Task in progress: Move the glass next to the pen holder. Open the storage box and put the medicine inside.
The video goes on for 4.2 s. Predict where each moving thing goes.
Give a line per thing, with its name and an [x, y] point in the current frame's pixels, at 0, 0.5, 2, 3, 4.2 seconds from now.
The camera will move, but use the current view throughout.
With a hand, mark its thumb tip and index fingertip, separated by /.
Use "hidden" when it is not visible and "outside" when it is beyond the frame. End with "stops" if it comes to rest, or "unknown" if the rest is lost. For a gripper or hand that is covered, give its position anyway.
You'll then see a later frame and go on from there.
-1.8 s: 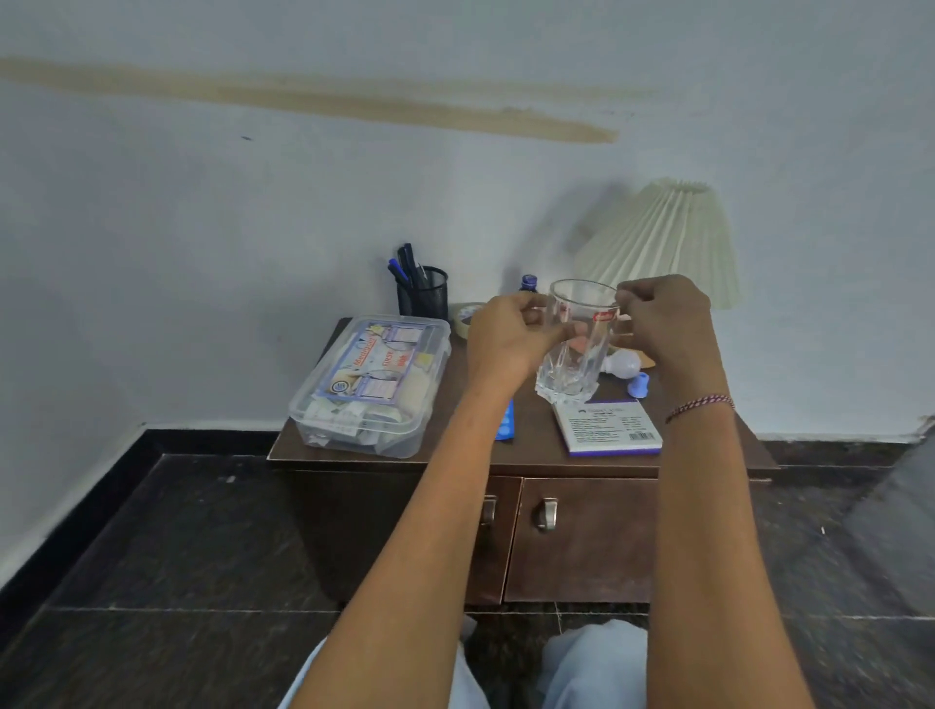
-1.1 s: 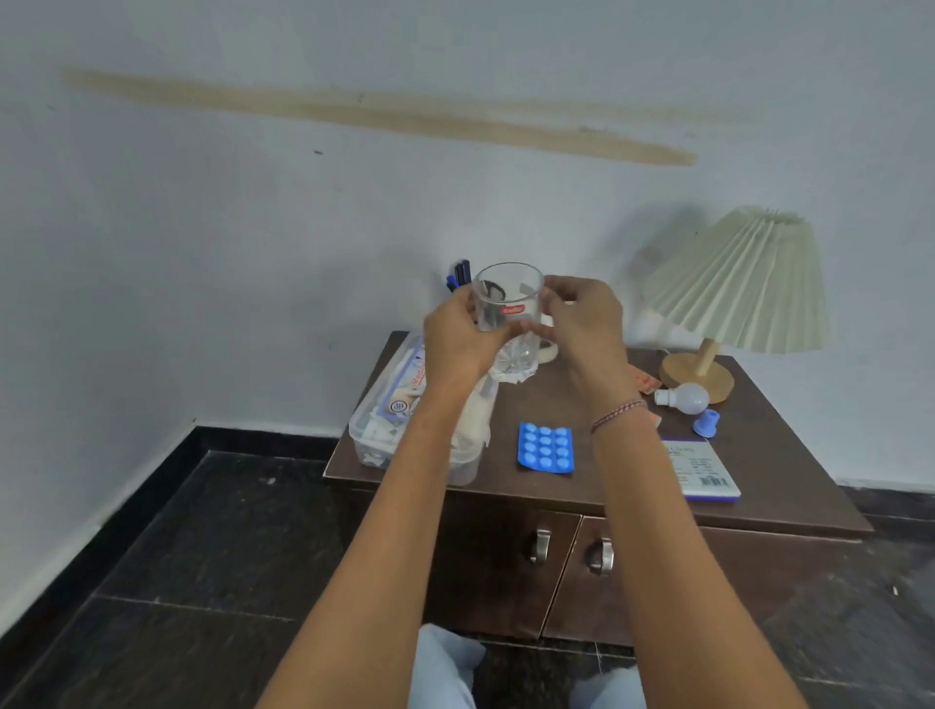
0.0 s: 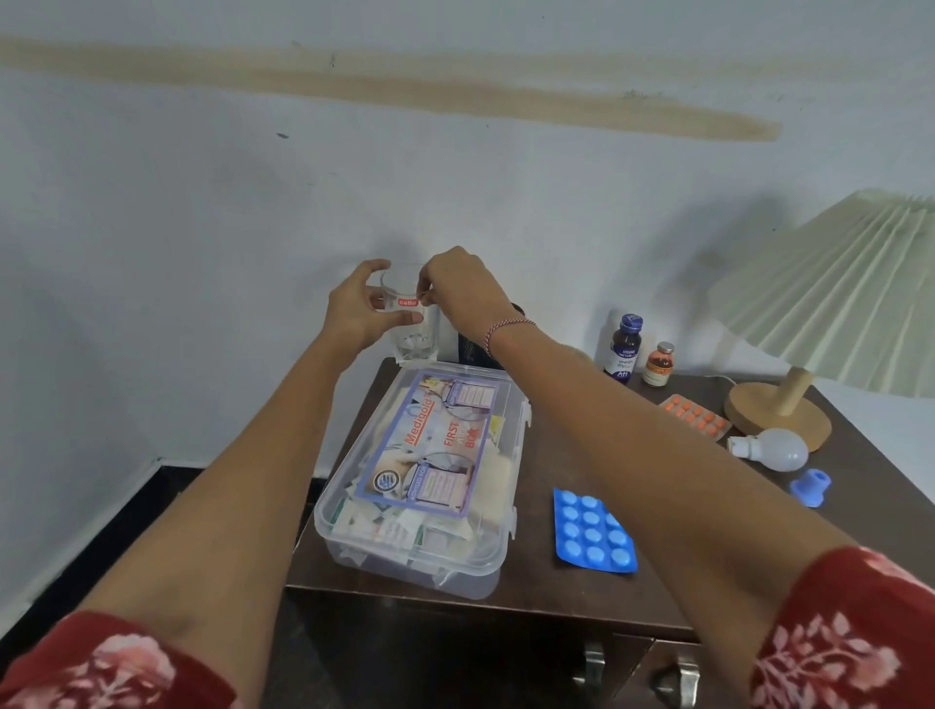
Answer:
clear plastic storage box with hinged lid: [428, 472] [428, 472] [427, 478] [445, 484] [484, 529]
left hand: [424, 319]/[390, 265] [428, 331]/[397, 287] [510, 532]/[490, 439] [530, 566]/[517, 497] [468, 406]/[478, 373]
right hand: [434, 291]/[424, 287] [444, 306]/[427, 299] [529, 443]/[501, 410] [545, 469]/[521, 428] [554, 370]/[528, 327]

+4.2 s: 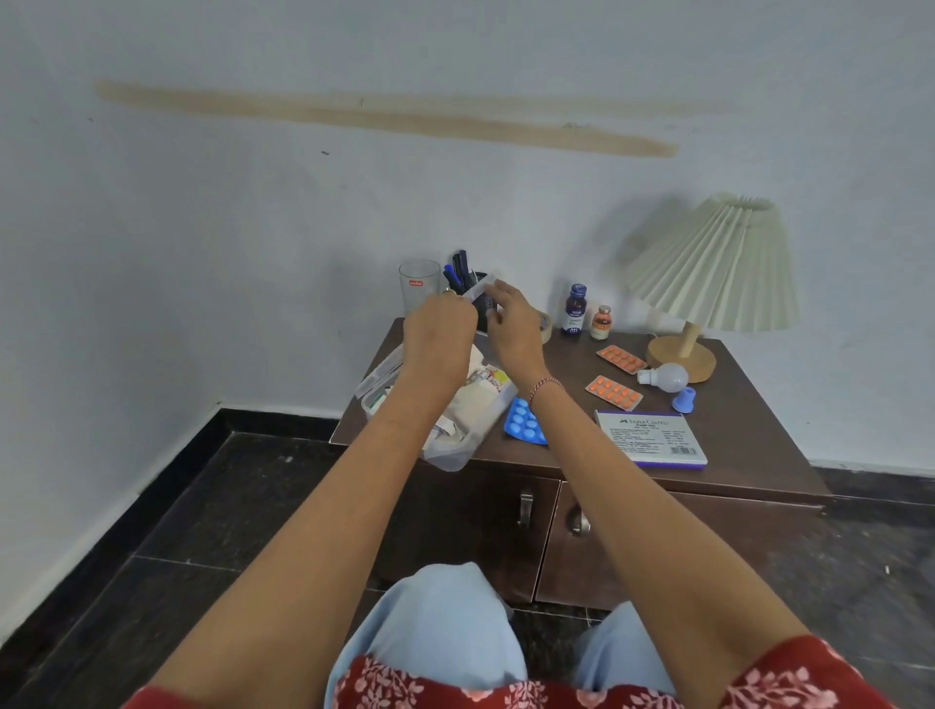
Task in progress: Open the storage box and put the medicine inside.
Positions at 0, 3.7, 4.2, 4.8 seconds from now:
left hand: [443, 324]/[450, 307] [396, 376]/[404, 370] [383, 334]/[381, 333] [442, 332]/[426, 333]

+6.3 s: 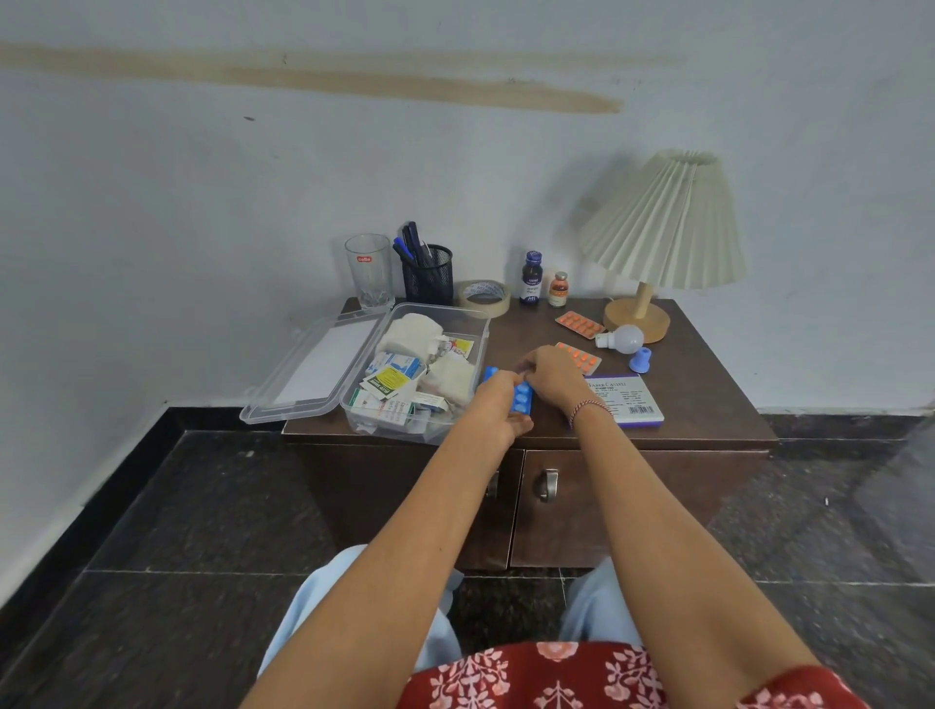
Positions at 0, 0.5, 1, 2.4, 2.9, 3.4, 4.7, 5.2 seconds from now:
blue pill blister pack: [510, 392] [532, 345] [475, 315] hidden [457, 366] stops
left hand: [526, 382]/[521, 389] [530, 373]/[530, 371] [460, 338]/[474, 330] [461, 318]/[468, 319] [551, 330]/[550, 319] [557, 343]/[548, 329] [543, 341]/[544, 324] [547, 332]/[540, 327]
right hand: [528, 370]/[518, 365] [553, 338]/[554, 325] [505, 320]/[499, 309] [503, 324]/[491, 321] [613, 345]/[606, 344] [606, 348]/[602, 343] [599, 346]/[595, 331] [591, 334]/[595, 320]

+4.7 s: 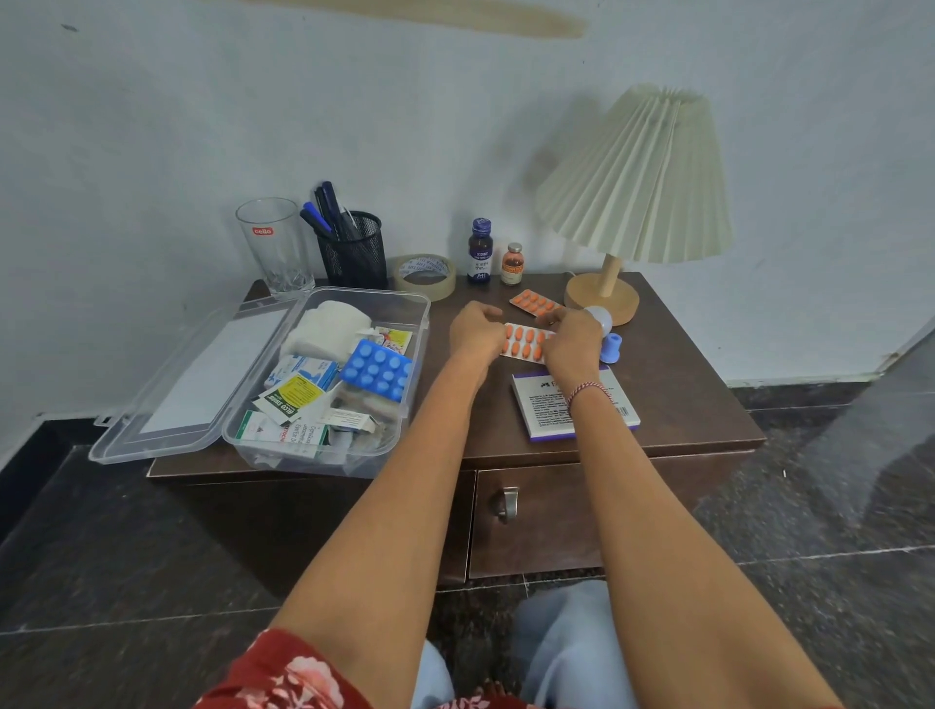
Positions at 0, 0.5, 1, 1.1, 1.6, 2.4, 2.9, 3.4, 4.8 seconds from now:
orange pill blister pack: [527, 344] [524, 335] [531, 304] [525, 297] [452, 290] [362, 361] [368, 369] [374, 374] [374, 374]
left hand: [495, 330]/[497, 308] [500, 319]/[492, 312] [504, 292]/[500, 292] [496, 288]/[493, 286] [420, 298]/[422, 284] [344, 372]/[334, 355] [344, 371]/[330, 347] [356, 306]/[354, 303] [505, 255]/[508, 289]
right hand: [561, 333]/[556, 315] [553, 320]/[556, 301] [561, 297]/[552, 286] [558, 294]/[558, 287] [497, 288]/[499, 274] [403, 324]/[393, 312] [396, 332]/[392, 317] [421, 294]/[400, 288] [545, 276]/[544, 278]

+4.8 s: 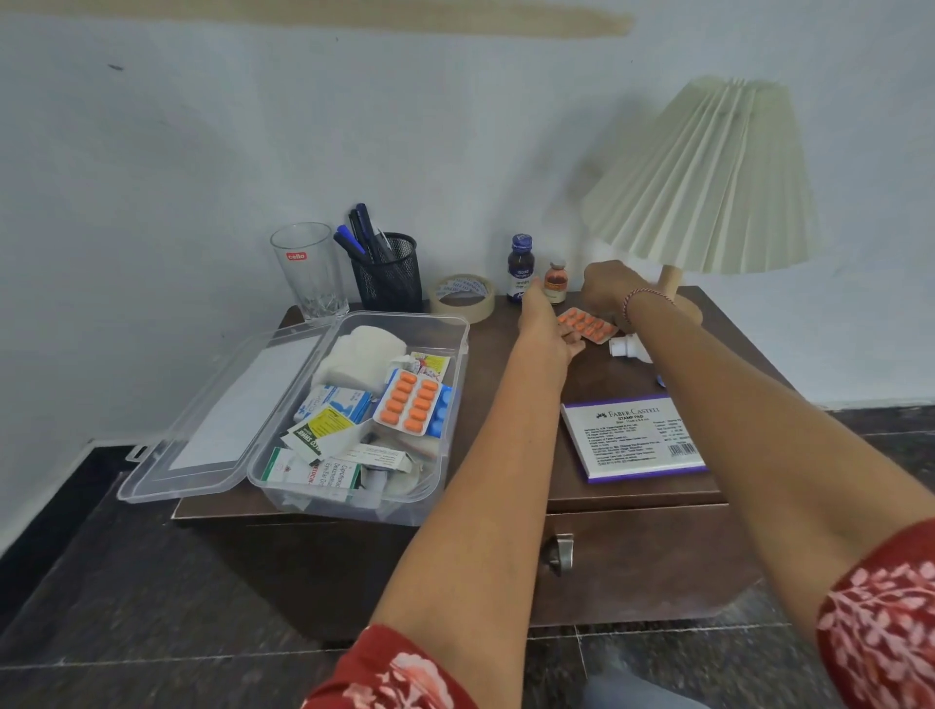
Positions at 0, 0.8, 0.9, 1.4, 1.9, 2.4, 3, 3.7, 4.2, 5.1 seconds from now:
orange pill blister pack: [586, 325] [543, 294] [530, 292] [483, 305] [421, 348] [400, 389] [397, 394] [416, 396] stops
left hand: [549, 272]/[552, 310] [533, 244]/[551, 273] [523, 241]/[535, 273] [471, 256]/[493, 290] [391, 299]/[411, 325] [381, 331]/[393, 355] [390, 336]/[395, 362] [395, 314]/[402, 339] [491, 309]/[499, 312] [556, 279]/[561, 281]
right hand: [593, 294]/[590, 296] [561, 272]/[548, 260] [554, 275]/[542, 262] [515, 294]/[509, 275] [454, 343]/[458, 324] [441, 350]/[424, 346] [433, 380]/[426, 365] [451, 316]/[440, 315] [557, 294]/[548, 296] [557, 280]/[556, 282]

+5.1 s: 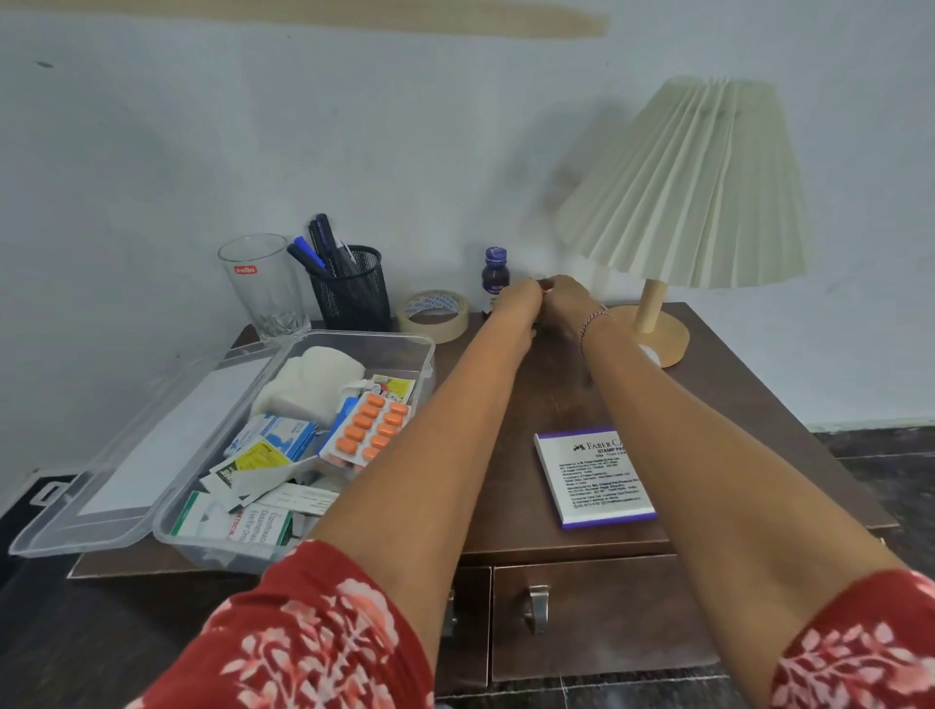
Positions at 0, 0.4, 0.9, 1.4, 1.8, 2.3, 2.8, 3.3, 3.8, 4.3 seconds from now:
small orange medicine vial: hidden hidden [460, 286] [348, 427] [348, 486] [354, 516] [360, 514] [365, 515] stops
left hand: [534, 294]/[540, 296] [526, 294]/[532, 286] [436, 305]/[449, 293] [324, 435]/[331, 444] [329, 485]/[327, 503] [331, 480]/[340, 475] [334, 478]/[338, 481] [344, 500]/[345, 469] [328, 436]/[322, 439] [426, 289]/[441, 286]
right hand: [535, 295]/[534, 297] [527, 293]/[531, 296] [448, 306]/[459, 280] [345, 465]/[362, 419] [340, 534]/[340, 450] [345, 528]/[336, 477] [358, 511]/[343, 463] [360, 486]/[351, 467] [361, 442]/[358, 412] [504, 296]/[510, 277]

